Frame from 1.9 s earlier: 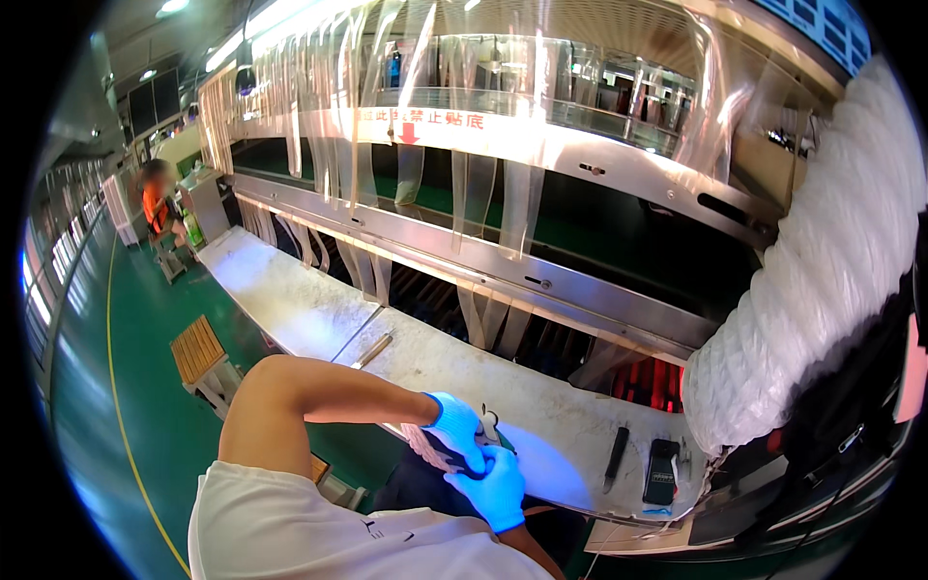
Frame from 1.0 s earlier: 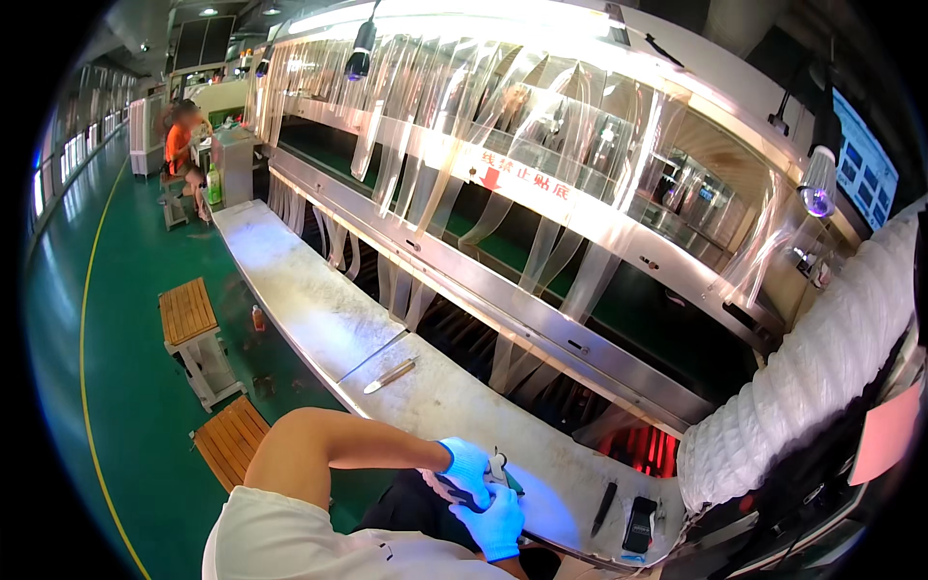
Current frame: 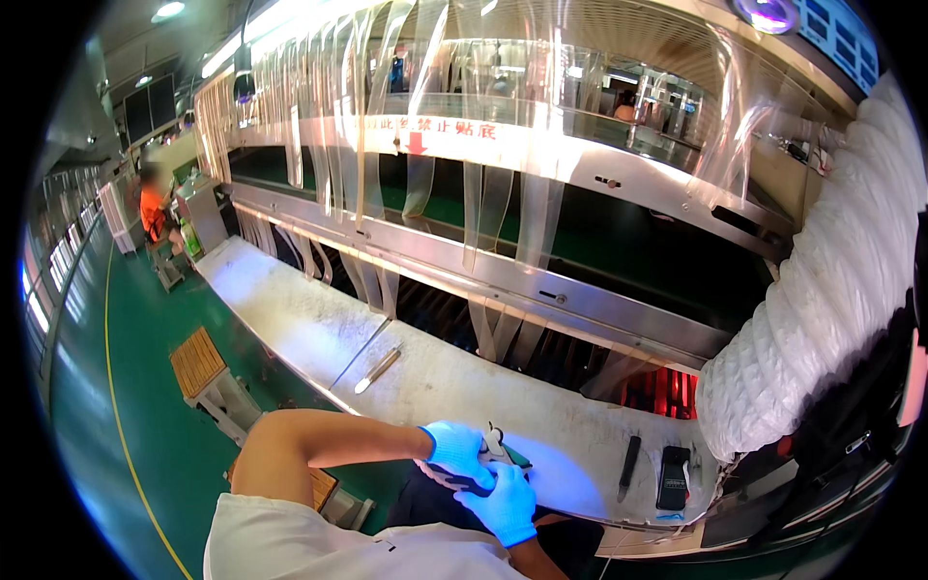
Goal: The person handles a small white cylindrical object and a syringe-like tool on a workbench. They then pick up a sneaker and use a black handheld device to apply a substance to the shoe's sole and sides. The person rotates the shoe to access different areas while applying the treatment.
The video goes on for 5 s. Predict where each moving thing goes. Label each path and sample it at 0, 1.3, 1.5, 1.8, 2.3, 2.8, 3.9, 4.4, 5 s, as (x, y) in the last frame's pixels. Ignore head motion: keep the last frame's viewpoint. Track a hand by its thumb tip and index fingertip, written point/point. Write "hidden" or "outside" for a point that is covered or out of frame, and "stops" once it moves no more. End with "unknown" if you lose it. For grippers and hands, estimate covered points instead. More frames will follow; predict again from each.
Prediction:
white and black sneaker: (473, 463) (535, 481) (552, 473) (544, 475) (532, 487) (500, 466) (551, 486) (551, 488) (547, 479)
left hand: (491, 486)/(474, 458) (567, 466)/(565, 433) (504, 469)/(500, 449) (531, 512)/(519, 484) (511, 532)/(500, 503) (496, 518)/(472, 490) (550, 530)/(544, 503) (546, 541)/(538, 508) (549, 535)/(542, 501)
right hand: (457, 494)/(490, 467) (521, 501)/(552, 477) (536, 498)/(559, 474) (524, 503)/(539, 488) (518, 507)/(551, 471) (462, 493)/(500, 454) (532, 530)/(566, 498) (528, 528)/(553, 506) (557, 509)/(562, 497)

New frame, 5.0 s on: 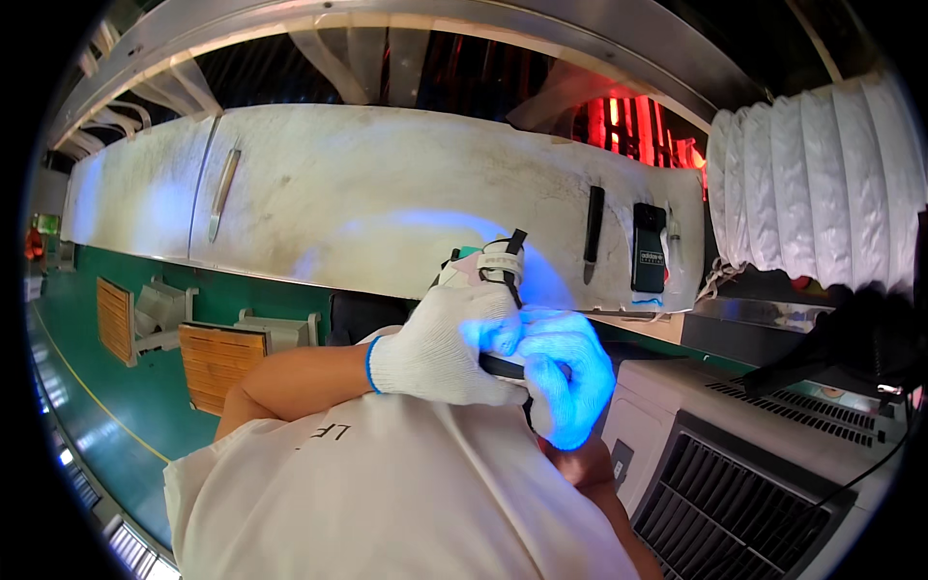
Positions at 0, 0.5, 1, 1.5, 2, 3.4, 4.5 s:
white and black sneaker: (490, 307) (472, 309) (481, 294) (454, 261) (453, 256) (462, 262) (460, 254)
left hand: (514, 391)/(491, 346) (463, 387)/(445, 333) (484, 365)/(467, 328) (509, 322)/(517, 284) (497, 311)/(513, 266) (461, 297)/(459, 243) (478, 321)/(486, 256)
right hand: (517, 367)/(522, 348) (456, 387)/(493, 316) (476, 373)/(494, 326) (504, 319)/(524, 277) (492, 311)/(503, 286) (487, 307)/(522, 270) (488, 302)/(496, 257)

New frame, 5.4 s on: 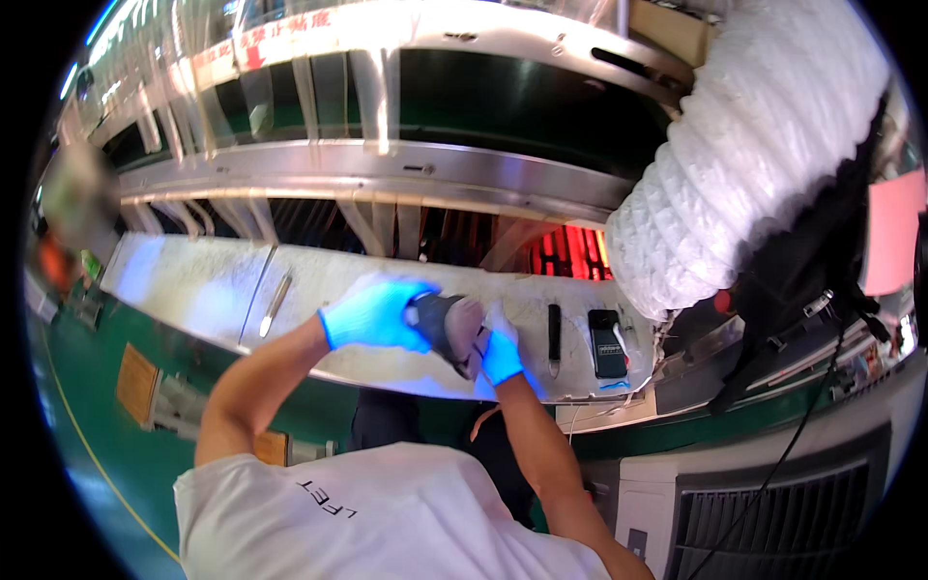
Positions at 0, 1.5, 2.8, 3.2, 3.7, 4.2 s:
white and black sneaker: (450, 326) (451, 370) (416, 428) (415, 426) (415, 426) (430, 416)
left hand: (420, 346)/(433, 293) (456, 421)/(435, 352) (409, 467)/(393, 437) (417, 464)/(392, 435) (419, 466)/(407, 400) (438, 465)/(422, 378)
right hand: (493, 295)/(471, 309) (454, 410)/(468, 368) (413, 469)/(421, 436) (416, 457)/(431, 425) (419, 460)/(416, 431) (422, 458)/(451, 376)

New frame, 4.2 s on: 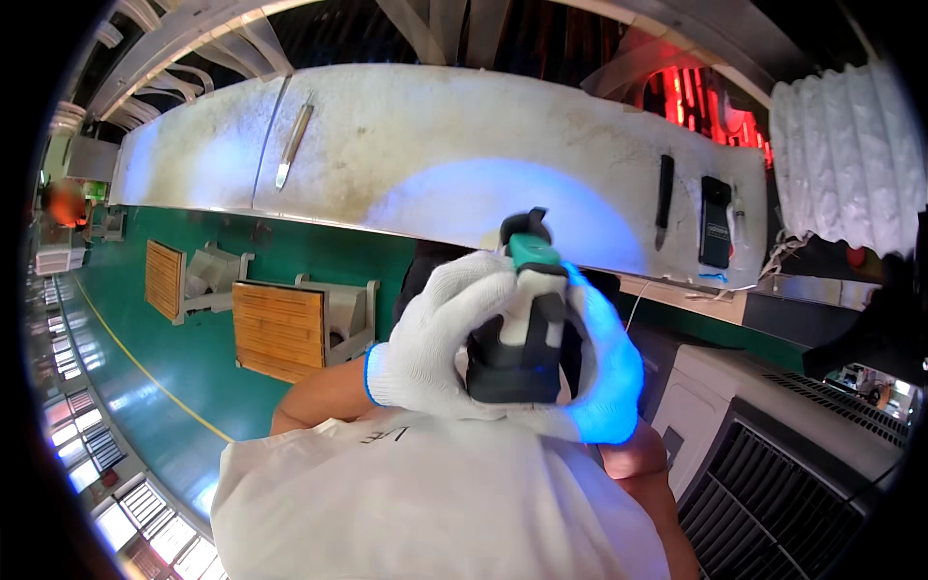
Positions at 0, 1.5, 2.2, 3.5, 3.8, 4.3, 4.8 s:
white and black sneaker: (519, 319) (429, 240) (420, 239) (417, 234) (410, 231) (441, 206) (444, 209)
black-handled knife: (664, 199) (512, 181) (512, 198) (509, 183) (499, 186) (552, 181) (470, 141)
left hand: (520, 382)/(518, 270) (432, 311)/(424, 185) (444, 309)/(418, 186) (426, 297)/(393, 189) (427, 284)/(371, 175) (441, 239)/(398, 174) (445, 220)/(413, 176)
right hand: (501, 376)/(553, 257) (546, 114)/(521, 151) (526, 139)/(510, 188) (506, 125)/(494, 170) (487, 135)/(481, 175) (585, 117)/(569, 149) (444, 106)/(456, 126)

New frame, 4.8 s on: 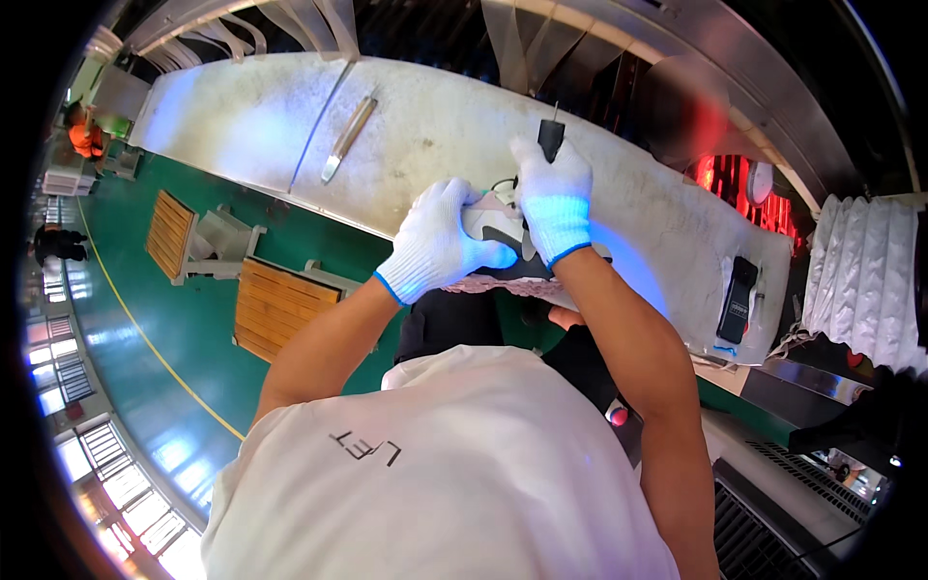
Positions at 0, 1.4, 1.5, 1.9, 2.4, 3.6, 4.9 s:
white and black sneaker: (497, 239) (570, 246) (572, 247) (563, 250) (580, 252) (573, 269) (561, 275)
black-handled knife: (542, 181) (648, 229) (644, 231) (627, 228) (649, 240) (685, 279) (685, 279)
left hand: (498, 252)/(470, 198) (550, 291)/(565, 217) (552, 294)/(572, 224) (562, 289)/(573, 225) (569, 291)/(615, 224) (573, 314)/(614, 267) (549, 318)/(554, 222)
right hand: (521, 137)/(527, 159) (670, 189)/(653, 203) (666, 186)/(646, 203) (670, 183)/(635, 198) (688, 215)/(664, 229) (562, 328)/(607, 244) (572, 329)/(594, 265)

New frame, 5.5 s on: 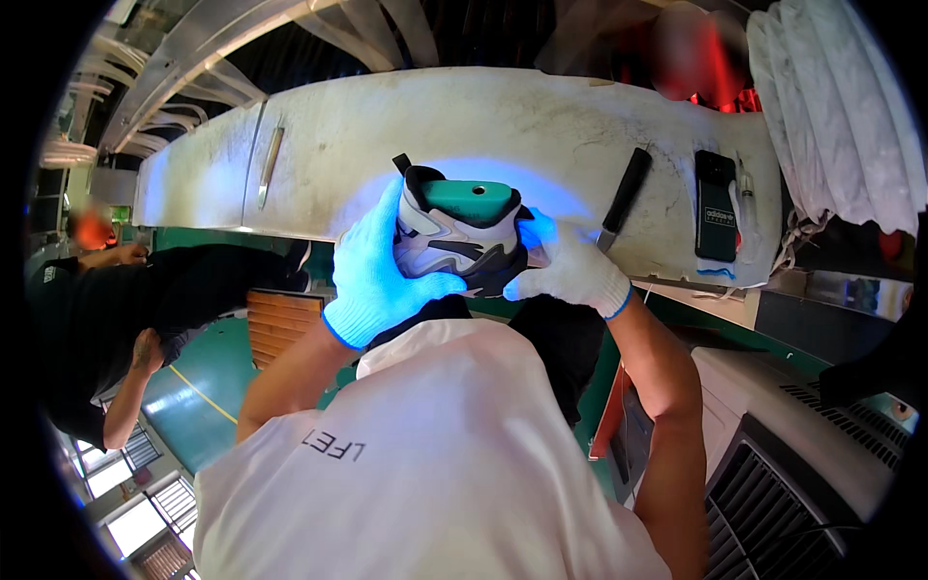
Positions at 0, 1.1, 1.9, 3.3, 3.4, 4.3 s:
white and black sneaker: (452, 232) (455, 230) (456, 235) (451, 288) (454, 293) (450, 298)
black-handled knife: (625, 196) (538, 251) (534, 261) (540, 240) (547, 235) (467, 211)
left hand: (466, 283)/(408, 178) (464, 284)/(418, 178) (465, 280)/(413, 178) (461, 305)/(420, 266) (446, 306)/(426, 278) (435, 302)/(437, 275)
right hand: (506, 290)/(495, 222) (545, 194)/(542, 194) (539, 195)/(533, 203) (531, 192)/(524, 191) (541, 191)/(533, 192) (431, 217)/(445, 209)

